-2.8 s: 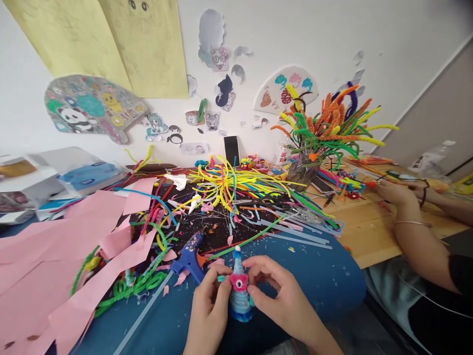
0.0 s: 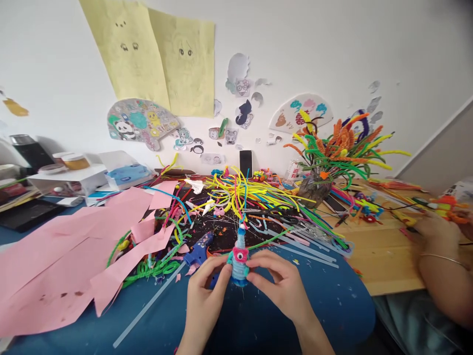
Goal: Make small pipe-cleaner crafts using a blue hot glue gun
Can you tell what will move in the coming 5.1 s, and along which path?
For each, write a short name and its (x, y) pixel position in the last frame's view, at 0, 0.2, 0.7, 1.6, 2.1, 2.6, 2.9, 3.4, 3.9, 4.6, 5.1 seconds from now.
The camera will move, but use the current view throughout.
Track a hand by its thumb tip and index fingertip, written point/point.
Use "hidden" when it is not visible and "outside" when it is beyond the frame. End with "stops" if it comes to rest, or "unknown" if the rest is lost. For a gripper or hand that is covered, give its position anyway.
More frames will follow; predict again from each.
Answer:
blue one-eyed pipe-cleaner cone figure: (239, 259) (239, 261) (236, 265) (228, 270) (239, 263) (236, 275) (235, 274) (238, 270) (238, 270) stops
left hand: (230, 265)/(234, 260) (230, 271)/(231, 268) (238, 277)/(228, 274) (233, 281)/(223, 279) (226, 278)/(227, 265) (223, 290)/(232, 289) (225, 288)/(231, 289) (231, 276)/(225, 265) (228, 279)/(231, 278) (231, 276)/(231, 273) (233, 277)/(231, 269)
right hand: (248, 271)/(245, 267) (252, 274)/(244, 270) (249, 274)/(242, 273) (248, 270)/(243, 276) (243, 286)/(242, 259) (244, 298)/(242, 273) (243, 296)/(242, 273) (246, 290)/(244, 271) (245, 291)/(240, 274) (246, 285)/(243, 266) (246, 272)/(244, 271)

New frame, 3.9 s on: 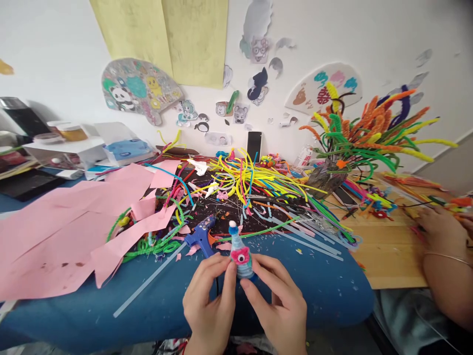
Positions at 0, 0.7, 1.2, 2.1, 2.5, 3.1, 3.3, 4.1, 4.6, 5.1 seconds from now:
blue one-eyed pipe-cleaner cone figure: (241, 257) (242, 252) (241, 253) (239, 255) (242, 254) (241, 258) (243, 259) (244, 266) (245, 269) (244, 265)
left hand: (230, 265)/(234, 265) (233, 263)/(234, 260) (236, 264)/(234, 256) (226, 258)/(230, 259) (236, 269)/(234, 265) (233, 264)/(223, 251) (237, 266)/(229, 262) (235, 271)/(234, 272) (239, 279)/(240, 281) (235, 271)/(221, 272)
right hand: (247, 279)/(244, 263) (249, 274)/(247, 254) (250, 261)/(248, 259) (240, 266)/(243, 269) (246, 263)/(246, 260) (249, 269)/(251, 252) (252, 271)/(256, 259) (253, 275)/(252, 271) (253, 276)/(253, 281) (262, 280)/(258, 261)

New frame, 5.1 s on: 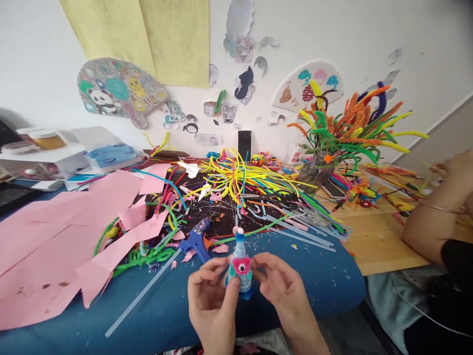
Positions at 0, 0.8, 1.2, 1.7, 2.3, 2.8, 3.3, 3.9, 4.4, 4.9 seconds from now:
blue one-eyed pipe-cleaner cone figure: (241, 268) (268, 262) (255, 259) (247, 263) (249, 261) (249, 259) (243, 269) (241, 267) (239, 267) (237, 268)
left hand: (232, 275)/(218, 278) (263, 288)/(257, 266) (250, 279)/(246, 270) (242, 277)/(241, 280) (245, 284)/(245, 272) (251, 289)/(247, 271) (250, 287)/(249, 268) (247, 284)/(250, 269) (244, 281)/(246, 268) (245, 284)/(242, 267)
right hand: (259, 282)/(255, 263) (261, 270)/(263, 246) (265, 284)/(264, 247) (260, 281)/(258, 273) (261, 283)/(259, 272) (262, 283)/(260, 272) (260, 291)/(261, 276) (271, 295)/(252, 282) (269, 293)/(254, 282) (276, 291)/(275, 294)

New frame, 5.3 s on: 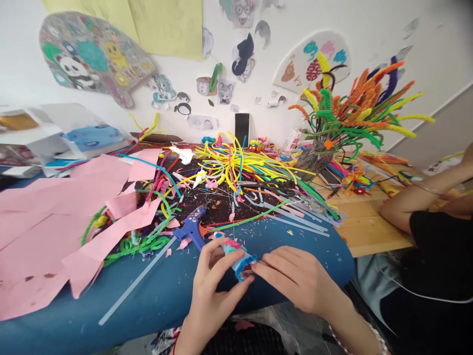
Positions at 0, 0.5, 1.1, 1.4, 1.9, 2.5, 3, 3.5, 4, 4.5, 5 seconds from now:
blue one-eyed pipe-cleaner cone figure: (235, 254) (237, 257) (237, 261) (234, 263) (233, 259) (232, 260) (225, 256) (227, 248) (228, 255) (233, 256) (236, 260)
left hand: (243, 271)/(243, 255) (250, 273)/(247, 256) (246, 276)/(242, 260) (242, 279)/(235, 259) (239, 272)/(234, 254) (240, 272)/(233, 255) (234, 267)/(227, 251) (224, 266)/(221, 244) (223, 263)/(228, 244) (220, 267)/(233, 250) (218, 271)/(232, 257)
right hand: (265, 276)/(253, 269) (264, 276)/(256, 276) (302, 265)/(295, 269) (286, 239)/(284, 252) (251, 275)/(250, 273) (256, 265)/(255, 275) (271, 255)/(271, 277) (237, 270)/(233, 260) (229, 271)/(223, 281) (234, 278)/(234, 298) (233, 285)/(218, 287)

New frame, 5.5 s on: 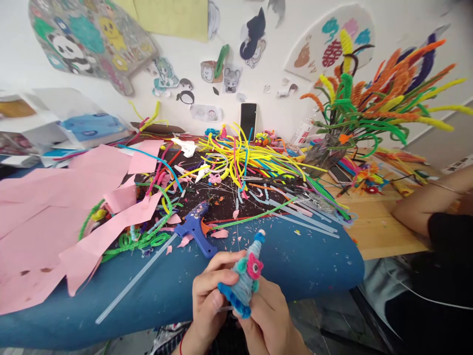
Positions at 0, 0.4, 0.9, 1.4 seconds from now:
blue one-eyed pipe-cleaner cone figure: (246, 276) (247, 277) (247, 266) (245, 258)
left hand: (220, 292)/(238, 280) (220, 291)/(234, 284) (212, 297)/(238, 277) (219, 289)/(237, 270)
right hand: (240, 307)/(220, 297) (244, 310)/(219, 296) (250, 299)/(237, 297) (257, 292)/(249, 301)

